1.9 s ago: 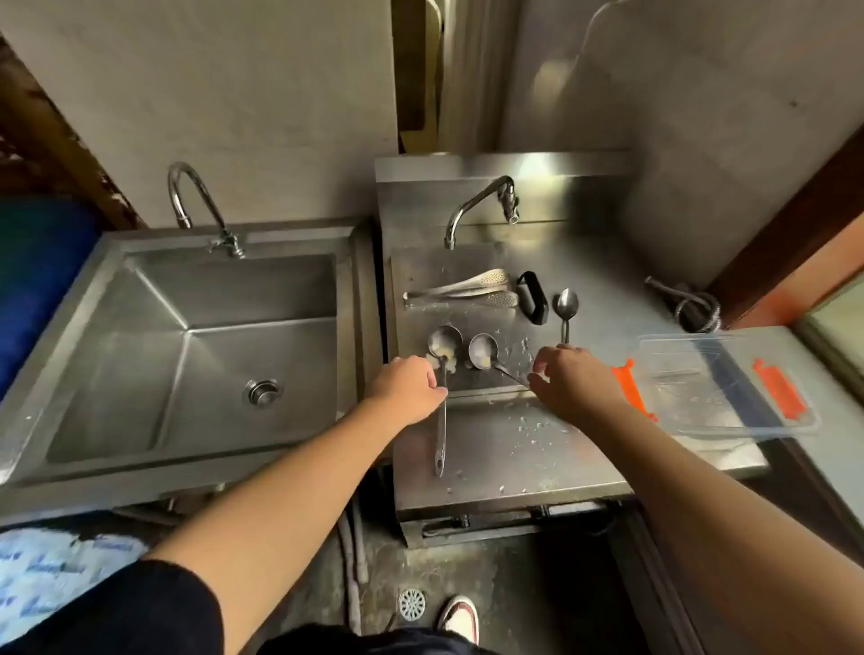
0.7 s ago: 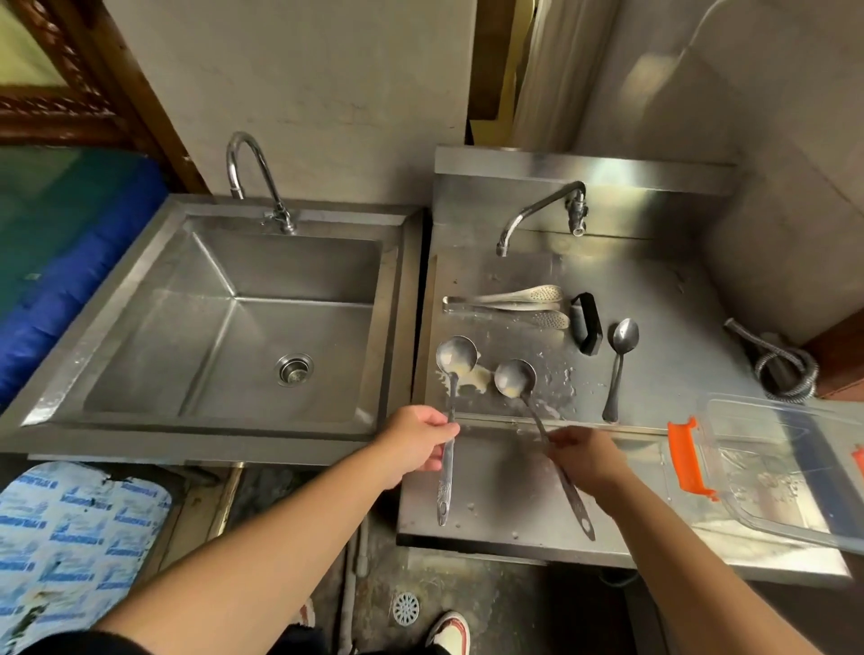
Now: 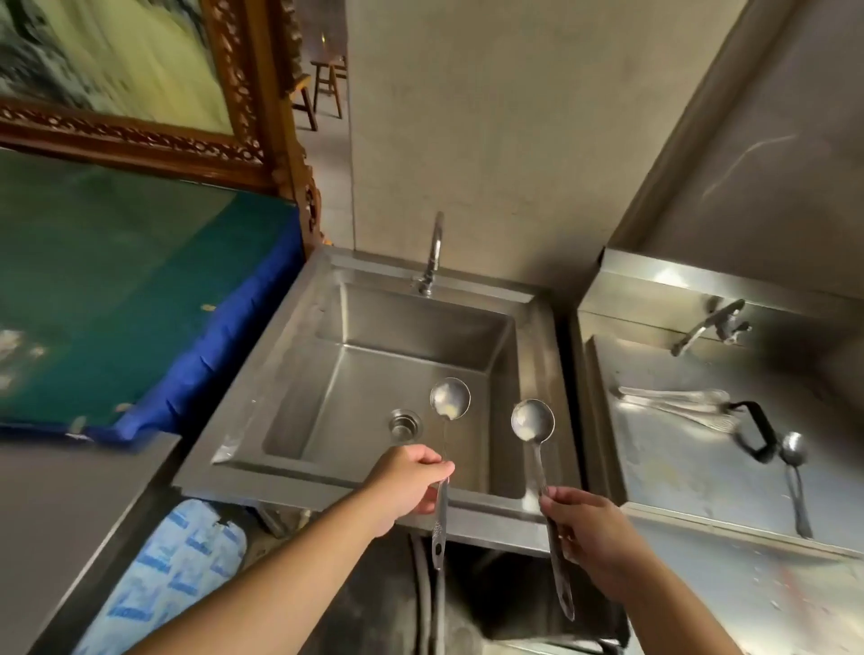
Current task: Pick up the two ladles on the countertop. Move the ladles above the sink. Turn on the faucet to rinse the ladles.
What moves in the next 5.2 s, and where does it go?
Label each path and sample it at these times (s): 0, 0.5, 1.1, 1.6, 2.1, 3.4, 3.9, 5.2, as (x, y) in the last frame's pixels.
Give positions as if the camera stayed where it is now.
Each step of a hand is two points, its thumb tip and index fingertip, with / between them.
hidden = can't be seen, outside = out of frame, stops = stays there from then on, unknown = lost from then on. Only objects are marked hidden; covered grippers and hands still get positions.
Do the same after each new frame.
steel ladle with patterned handle: (445, 456) (369, 394) (434, 348) (418, 317) (424, 333) (416, 334) stops
steel ladle with hole in handle: (544, 489) (444, 405) (447, 337) (432, 322) (437, 333) (426, 335) stops
left hand: (453, 465)/(449, 472) (375, 402)/(371, 401) (431, 359)/(434, 360) (415, 313)/(421, 326) (408, 283)/(407, 276) (414, 279)/(420, 278) (415, 279)/(420, 280) (428, 286)/(427, 287)
right hand: (537, 508)/(532, 504) (436, 418)/(436, 416) (438, 340)/(438, 343) (422, 325)/(423, 328) (426, 336)/(427, 339) (418, 344)/(415, 337) (421, 344)/(418, 344) (419, 344)/(418, 346)

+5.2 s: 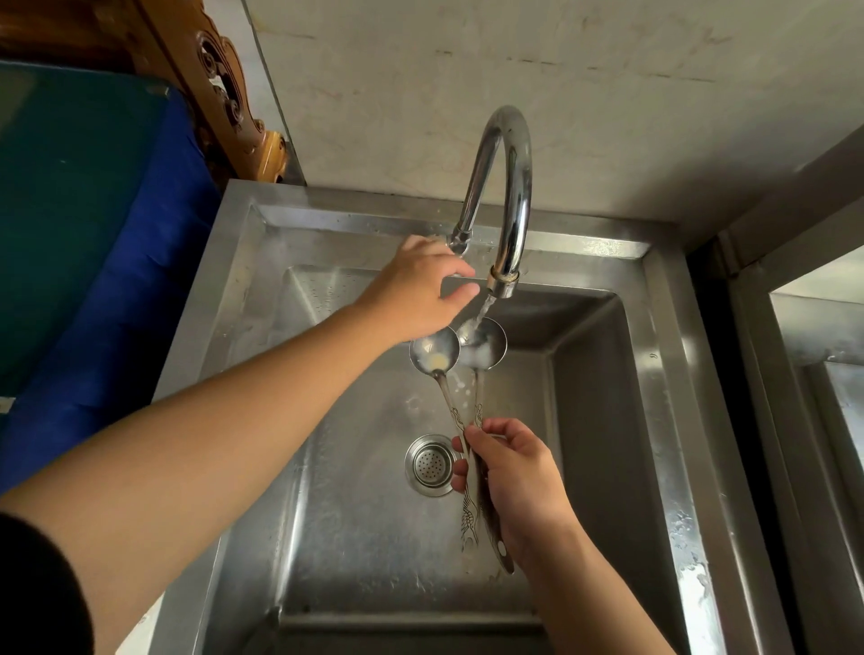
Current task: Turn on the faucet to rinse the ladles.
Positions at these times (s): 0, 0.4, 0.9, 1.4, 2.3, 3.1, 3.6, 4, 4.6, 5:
steel ladle with patterned handle: (456, 419) (457, 418) (476, 417) (469, 414) (454, 417) (438, 427) (455, 424) (450, 425) (459, 373) (474, 407)
steel ladle with hole in handle: (479, 419) (479, 415) (501, 415) (489, 414) (472, 413) (468, 414) (483, 414) (476, 415) (481, 411) (523, 406)
left hand: (470, 285)/(465, 279) (477, 323)/(474, 323) (459, 312)/(484, 309) (481, 348)/(460, 331) (448, 324)/(445, 323) (488, 377)/(436, 340) (464, 311)/(445, 334) (488, 328)/(436, 342) (443, 331)/(458, 350) (444, 313)/(478, 314)
right hand: (468, 432)/(466, 434) (469, 430)/(466, 432) (488, 430)/(487, 432) (480, 431)/(480, 432) (469, 427)/(463, 429) (470, 432)/(461, 436) (484, 430)/(473, 434) (474, 433)/(467, 438) (482, 422)/(473, 429) (516, 413)/(504, 418)

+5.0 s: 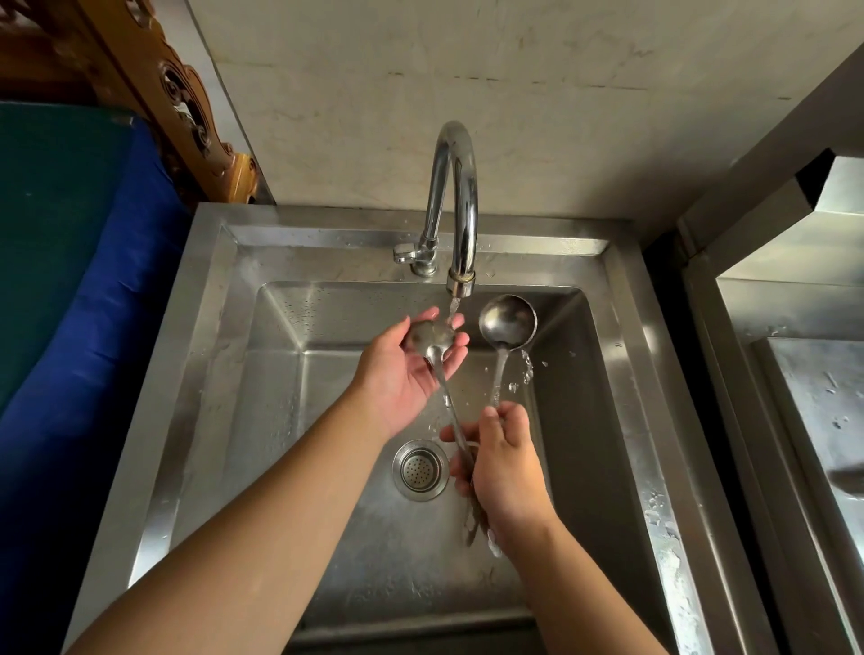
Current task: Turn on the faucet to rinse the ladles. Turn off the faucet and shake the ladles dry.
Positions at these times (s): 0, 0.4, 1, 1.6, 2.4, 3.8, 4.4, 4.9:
steel ladle with hole in handle: (494, 400) (485, 403) (465, 402) (453, 396) (458, 397) hidden hidden hidden
left hand: (415, 317)/(447, 316) (460, 318)/(460, 322) (411, 321)/(432, 326) (477, 332)/(444, 334) (472, 331)/(453, 341) (408, 287)/(404, 259) (389, 309)/(407, 251) (425, 333)/(423, 349)
right hand: (489, 407)/(477, 413) (478, 417)/(466, 425) (462, 420)/(441, 422) (455, 411)/(453, 434) (460, 420)/(456, 442) unknown

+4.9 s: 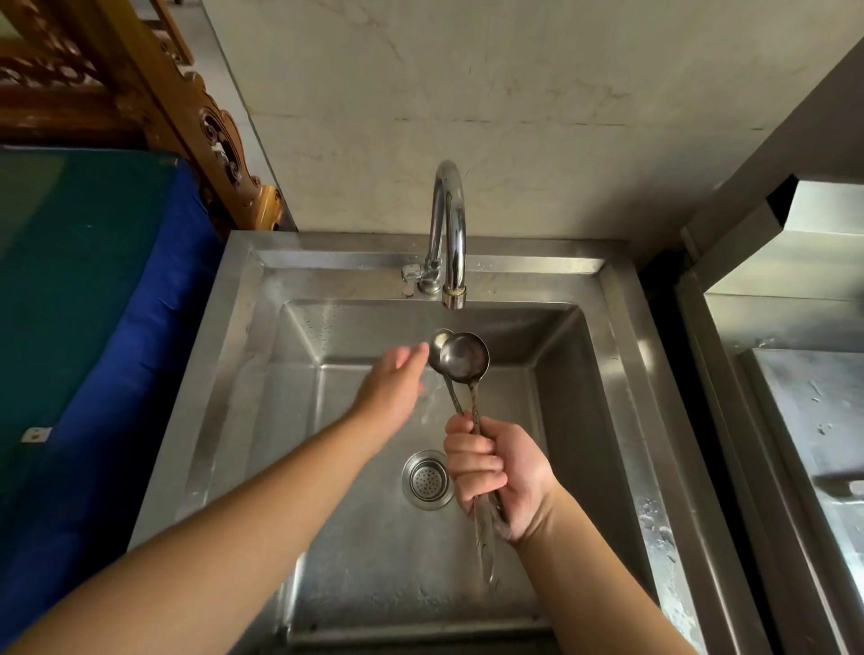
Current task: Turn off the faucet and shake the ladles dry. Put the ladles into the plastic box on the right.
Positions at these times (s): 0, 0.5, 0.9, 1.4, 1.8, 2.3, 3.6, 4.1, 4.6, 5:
steel ladle with patterned handle: hidden (461, 480) (385, 480) (252, 305) (168, 409) outside outside outside outside outside
steel ladle with hole in handle: hidden (494, 498) (600, 463) (684, 392) (723, 577) outside hidden hidden hidden outside
left hand: (427, 343)/(426, 359) (456, 451)/(465, 456) (390, 457)/(397, 489) (191, 339)/(166, 405) (134, 437)/(106, 514) outside outside outside outside outside

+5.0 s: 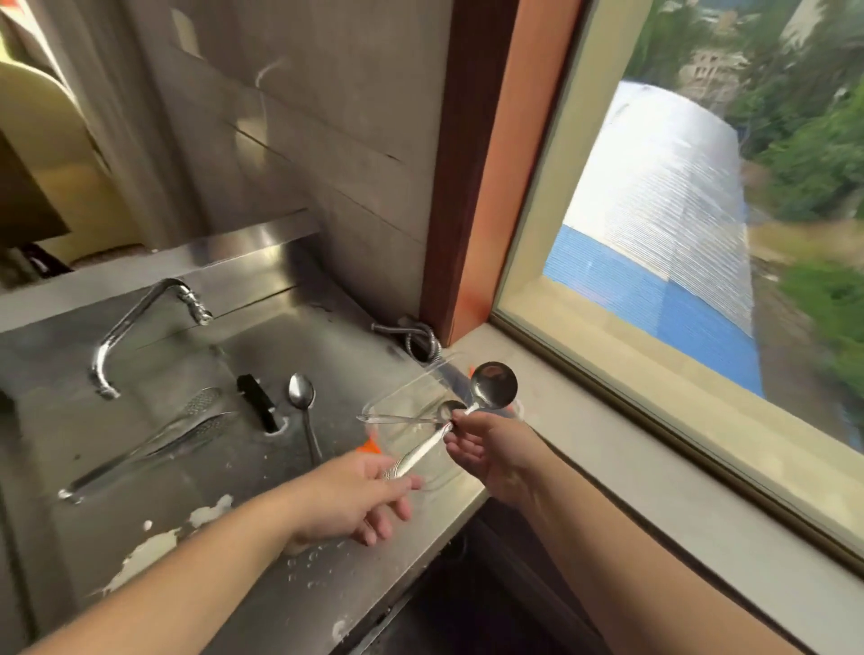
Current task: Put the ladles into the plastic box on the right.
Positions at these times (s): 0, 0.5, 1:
steel ladle with hole in handle: (444, 431) (414, 445) (410, 450)
left hand: (413, 484)/(417, 490) (385, 468)/(398, 485) (373, 448)/(379, 469)
right hand: (449, 422)/(446, 421) (456, 399)/(461, 393) (462, 421)/(464, 416)

